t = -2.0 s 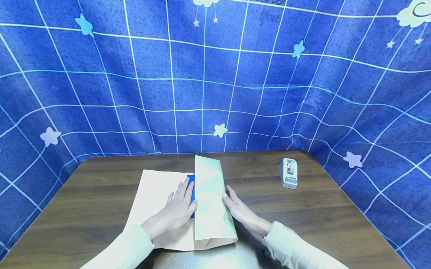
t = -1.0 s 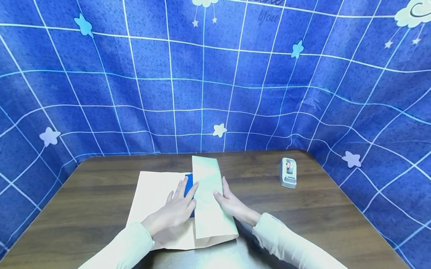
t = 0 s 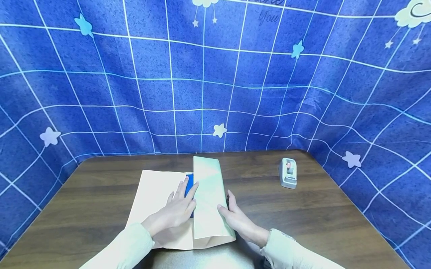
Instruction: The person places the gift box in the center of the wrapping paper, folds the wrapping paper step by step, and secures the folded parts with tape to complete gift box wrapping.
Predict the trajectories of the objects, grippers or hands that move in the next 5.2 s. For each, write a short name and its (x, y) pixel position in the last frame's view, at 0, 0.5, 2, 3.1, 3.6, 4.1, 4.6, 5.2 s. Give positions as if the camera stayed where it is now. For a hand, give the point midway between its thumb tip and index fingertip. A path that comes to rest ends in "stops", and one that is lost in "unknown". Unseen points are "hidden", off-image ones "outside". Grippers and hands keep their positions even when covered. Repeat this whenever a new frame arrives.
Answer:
right hand: (220, 198) (221, 200) (220, 221) (210, 258) (211, 252) (213, 241) (208, 244) (213, 230)

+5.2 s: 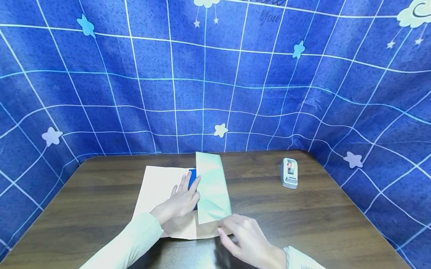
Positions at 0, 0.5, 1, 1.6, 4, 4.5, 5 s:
mint green wrapping paper: (189, 200) (190, 199) (190, 199) (190, 199) hidden (204, 197) (206, 196)
right hand: (214, 230) (219, 195) (216, 179) (211, 180) unknown

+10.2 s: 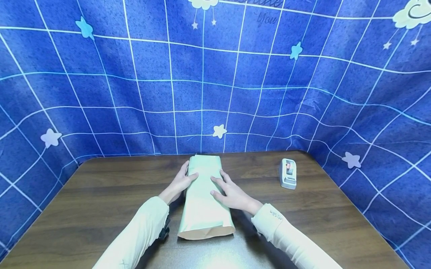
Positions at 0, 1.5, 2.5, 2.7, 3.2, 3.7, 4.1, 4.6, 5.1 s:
left hand: (188, 167) (186, 184) (195, 183) (198, 186) unknown
right hand: (207, 184) (207, 184) (212, 182) (213, 182) (217, 178) (251, 168) (278, 170) (285, 177) (286, 178)

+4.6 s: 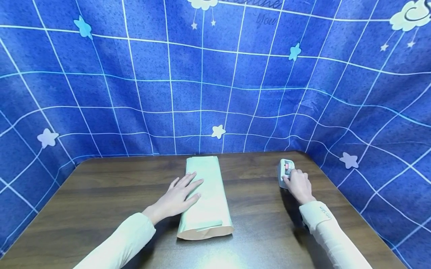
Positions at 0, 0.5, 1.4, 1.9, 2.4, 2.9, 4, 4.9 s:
right hand: (284, 177) (284, 178) (285, 177) (285, 175) (290, 174) (291, 174) (288, 180) (288, 186)

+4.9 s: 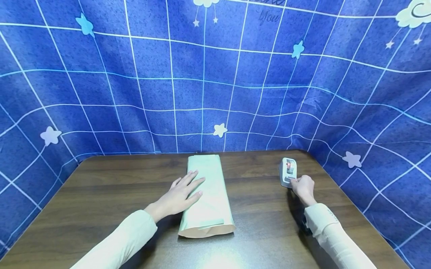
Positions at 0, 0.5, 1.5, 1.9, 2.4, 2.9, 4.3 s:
piece of clear tape: (291, 180) (291, 180) (277, 168) (251, 171) (226, 179) (217, 183) (218, 181)
right hand: (290, 185) (291, 185) (274, 168) (247, 169) (222, 178) (214, 181) (214, 180)

